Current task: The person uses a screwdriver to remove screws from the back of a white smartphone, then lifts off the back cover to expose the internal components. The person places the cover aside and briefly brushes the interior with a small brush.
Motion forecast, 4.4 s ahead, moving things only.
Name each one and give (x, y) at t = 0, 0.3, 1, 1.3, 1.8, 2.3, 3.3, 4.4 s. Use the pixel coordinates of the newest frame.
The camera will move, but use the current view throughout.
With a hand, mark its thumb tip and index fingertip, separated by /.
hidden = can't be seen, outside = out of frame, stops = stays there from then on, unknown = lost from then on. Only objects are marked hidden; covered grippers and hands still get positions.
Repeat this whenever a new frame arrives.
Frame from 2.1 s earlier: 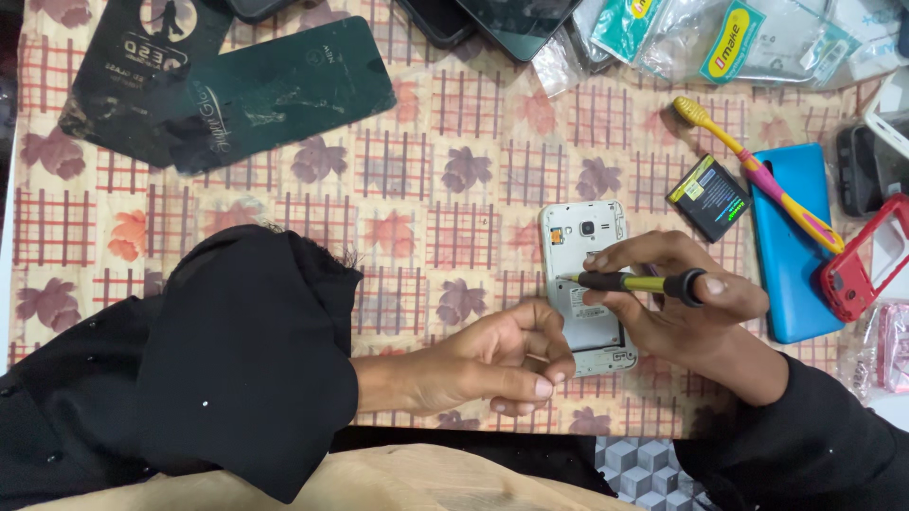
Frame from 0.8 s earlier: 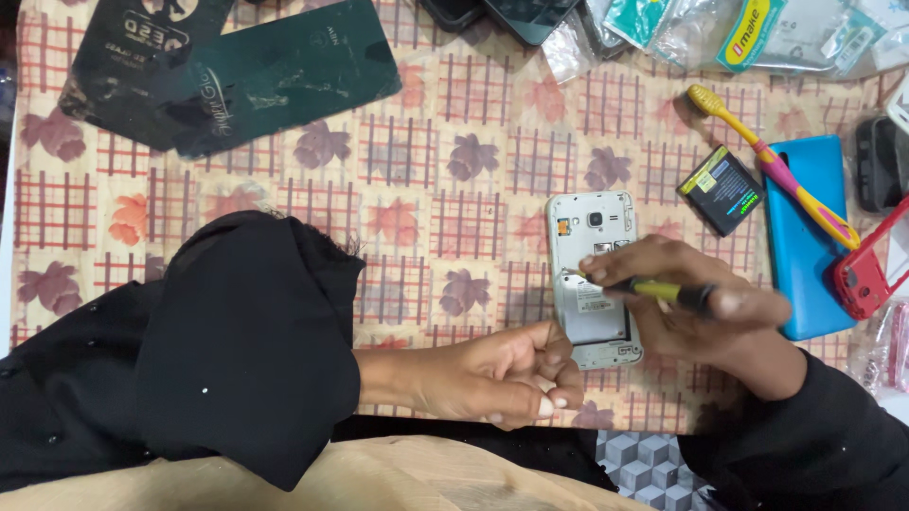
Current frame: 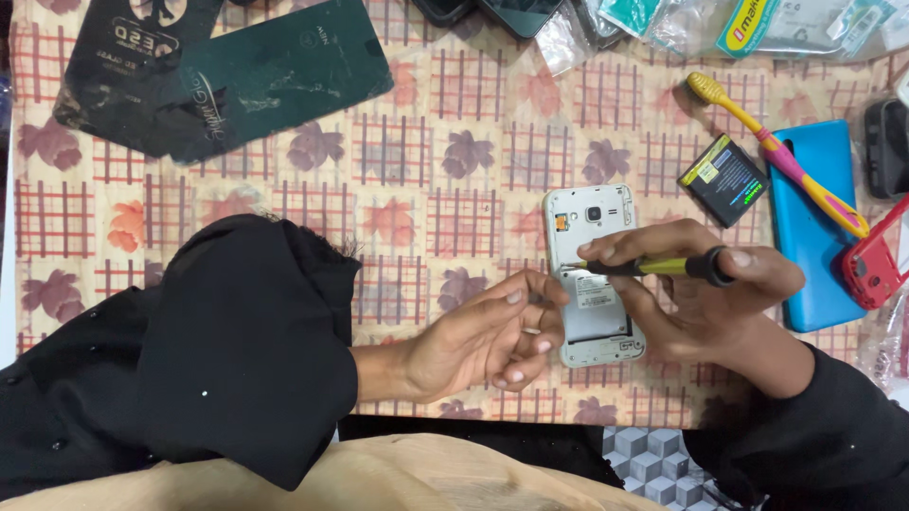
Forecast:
black and yellow-green screwdriver: (656, 265) (658, 272) (649, 272) (649, 268) (650, 266) (651, 267) (668, 261) (745, 275)
left hand: (523, 294)/(563, 304) (517, 292)/(563, 309) (513, 281)/(561, 308) (519, 381)/(569, 309) (544, 399)/(559, 339) (542, 403)/(543, 350) (557, 404)/(563, 378) (541, 265)/(576, 223)
right hand: (610, 277)/(693, 248) (611, 282)/(695, 263) (626, 282)/(703, 265) (597, 297)/(713, 260) (609, 275)/(695, 248) (595, 293)/(690, 252) (630, 274)/(717, 246) (680, 281)/(820, 272)

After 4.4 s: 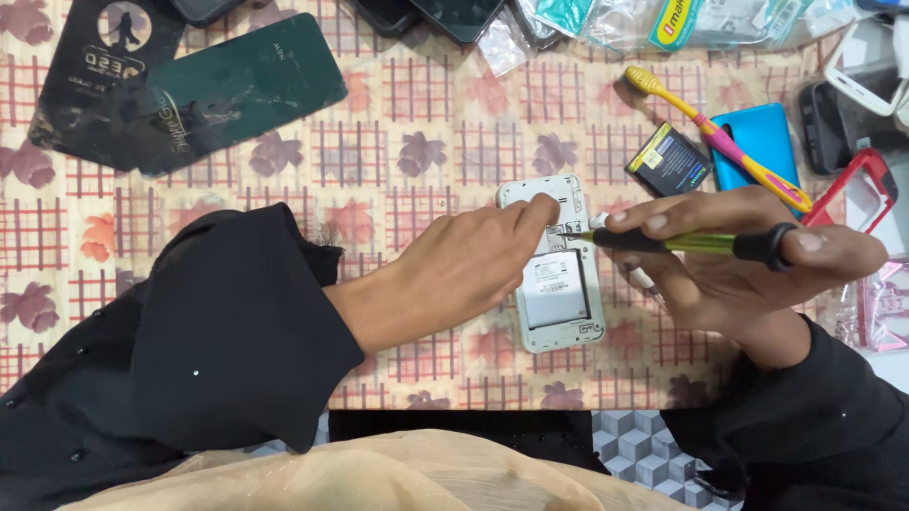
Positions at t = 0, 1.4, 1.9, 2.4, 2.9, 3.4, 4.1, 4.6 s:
black and yellow-green screwdriver: (685, 243) (770, 209) (749, 209) (753, 203) (713, 227) (622, 282) (616, 297) (605, 299)
white smartphone with open back: (551, 264) (551, 264) (551, 264) (551, 264) (548, 231) (534, 212) stops
left hand: (509, 257)/(538, 215) (533, 259)/(545, 243) (474, 211)/(515, 188) (434, 191)/(475, 154) (513, 315)/(530, 285) (490, 292)/(512, 266) stops
right hand: (633, 258)/(741, 228) (702, 209)/(844, 164) (672, 226)/(866, 185) (689, 212)/(846, 177) (661, 232)/(808, 209) (595, 304)/(671, 260) (584, 313)/(662, 283) (581, 310)/(645, 290)

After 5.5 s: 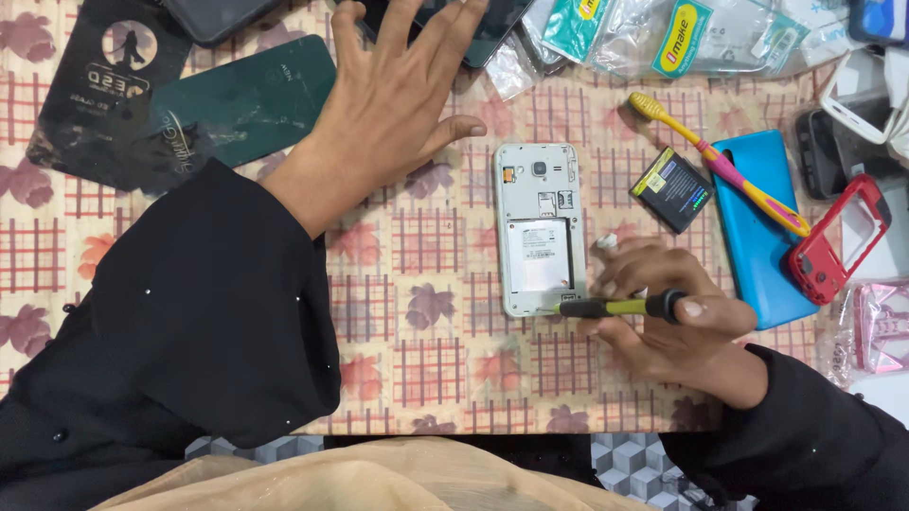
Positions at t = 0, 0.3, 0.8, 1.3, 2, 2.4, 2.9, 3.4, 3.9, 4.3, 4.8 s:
black and yellow-green screwdriver: (619, 307) (614, 321) (611, 322) (614, 327) (622, 307) (635, 312) (629, 316) (669, 296) (724, 270) (733, 252) (742, 253)
white smartphone with open back: (541, 230) (541, 230) (537, 226) (537, 225) (538, 224) (546, 213) (541, 212) (541, 210) (540, 225) stops
left hand: (482, 125)/outside (531, 205)/(547, 139) (535, 306)/(540, 304) (530, 308)/(541, 305) (521, 298)/(542, 297) (516, 291)/(542, 288) (517, 295)/(538, 290) (525, 306)/(535, 279) (532, 317)/(516, 318) (530, 330)/(534, 298) (518, 328)/(509, 305)
right hand: (587, 324)/(683, 298) (586, 334)/(675, 317) (598, 330)/(682, 325) (595, 336)/(650, 342) (601, 322)/(678, 299) (618, 322)/(624, 283) (603, 335)/(618, 289) (615, 313)/(740, 283) (652, 283)/(699, 239) (679, 257)/(742, 223) (672, 259)/(765, 217)

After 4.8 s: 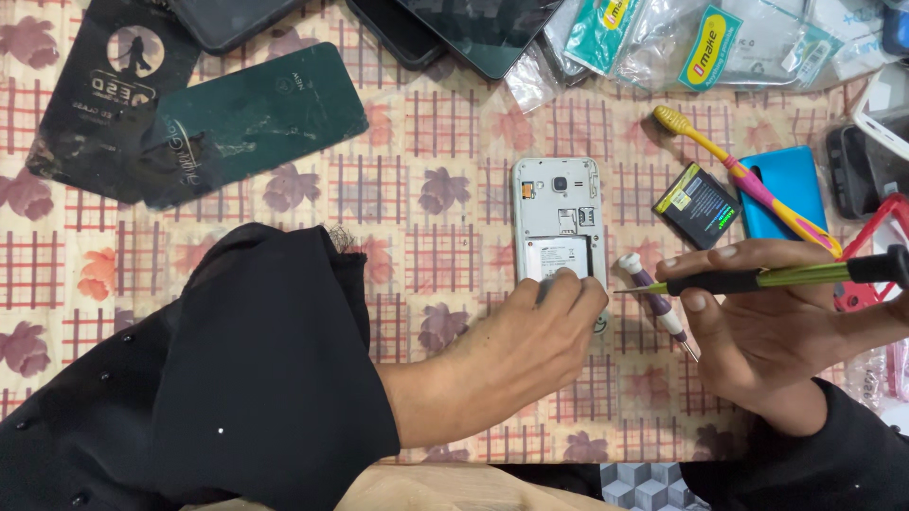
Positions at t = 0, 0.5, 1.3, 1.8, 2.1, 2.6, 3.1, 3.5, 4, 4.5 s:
black and yellow-green screwdriver: (770, 278) (768, 284) (699, 330) (686, 349) (684, 351) (662, 368) (668, 352) (669, 352) (668, 346) (663, 355)
left hand: (535, 350)/(526, 325) (520, 319)/(541, 277) (464, 237)/(500, 211) (528, 327)/(557, 312) (530, 330)/(559, 315) (526, 326)/(556, 312) stops
right hand: (694, 281)/(795, 243) (691, 287)/(839, 257) (642, 357)/(650, 297) (653, 379)/(642, 340) (624, 368)/(647, 342) (631, 386)/(713, 375) (657, 360)/(730, 354) (631, 372)/(732, 357) (632, 377)/(739, 349) (635, 361)/(739, 353)

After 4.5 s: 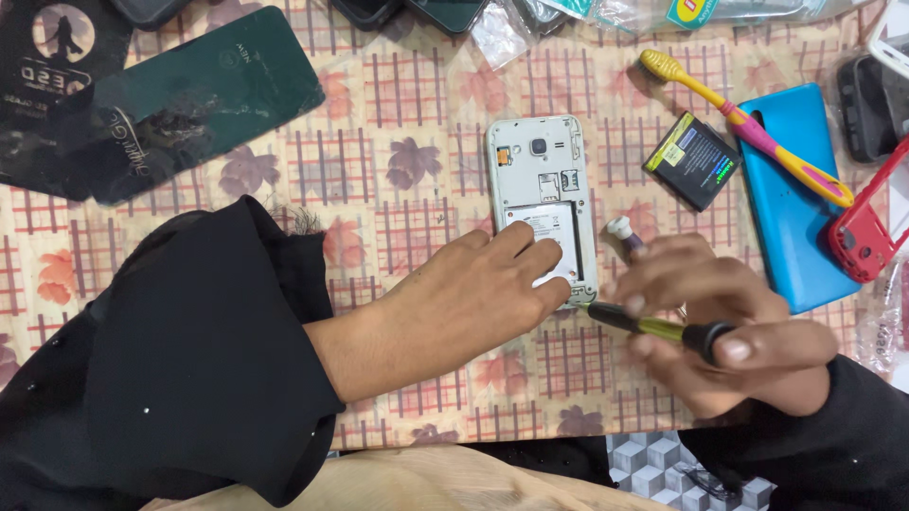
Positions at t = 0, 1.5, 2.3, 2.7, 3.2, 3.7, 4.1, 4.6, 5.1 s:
black and yellow-green screwdriver: (655, 328) (696, 313) (677, 304) (675, 297) (683, 307) (686, 310) (694, 305) (704, 318) (695, 322)
right hand: (628, 333)/(735, 325) (635, 328)/(650, 273) (632, 318)/(676, 283) (659, 322)/(733, 303) (688, 322)/(751, 314) (685, 327)/(755, 327) (684, 327)/(765, 322) (654, 331)/(682, 292) (664, 355)/(672, 303)

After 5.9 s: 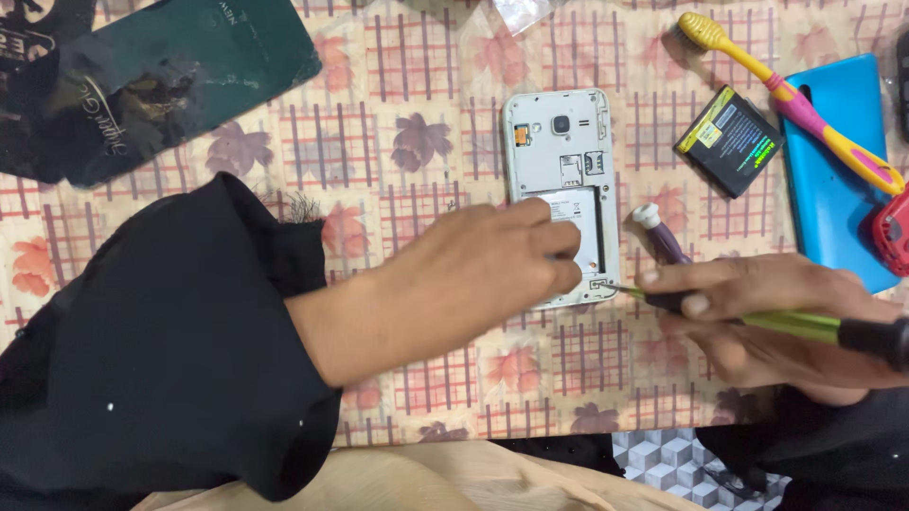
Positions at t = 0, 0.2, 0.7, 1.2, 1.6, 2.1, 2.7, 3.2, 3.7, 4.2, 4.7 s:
black and yellow-green screwdriver: (767, 319) (718, 334) (667, 332) (670, 324) (675, 325) (621, 325) (608, 336) (626, 343) (630, 334) (655, 366) hidden
left hand: (518, 287)/(551, 282) (516, 291)/(553, 290) (523, 284)/(553, 286) (529, 281)/(553, 283) (525, 283)/(555, 282) (531, 281)/(557, 283) (541, 284)/(561, 281) (532, 283)/(555, 280) (537, 279)/(563, 281) (539, 292)/(558, 281) (507, 289)/(505, 289)
right hand: (689, 341)/(668, 295) (667, 366)/(652, 315) (763, 357)/(621, 321) (742, 338)/(632, 322) (756, 338)/(638, 317) (621, 340)/(632, 314) (577, 393)/(693, 364) (657, 371)/(567, 337) (692, 355)/(610, 322) (742, 404)/(616, 352) (636, 98)/(640, 81)

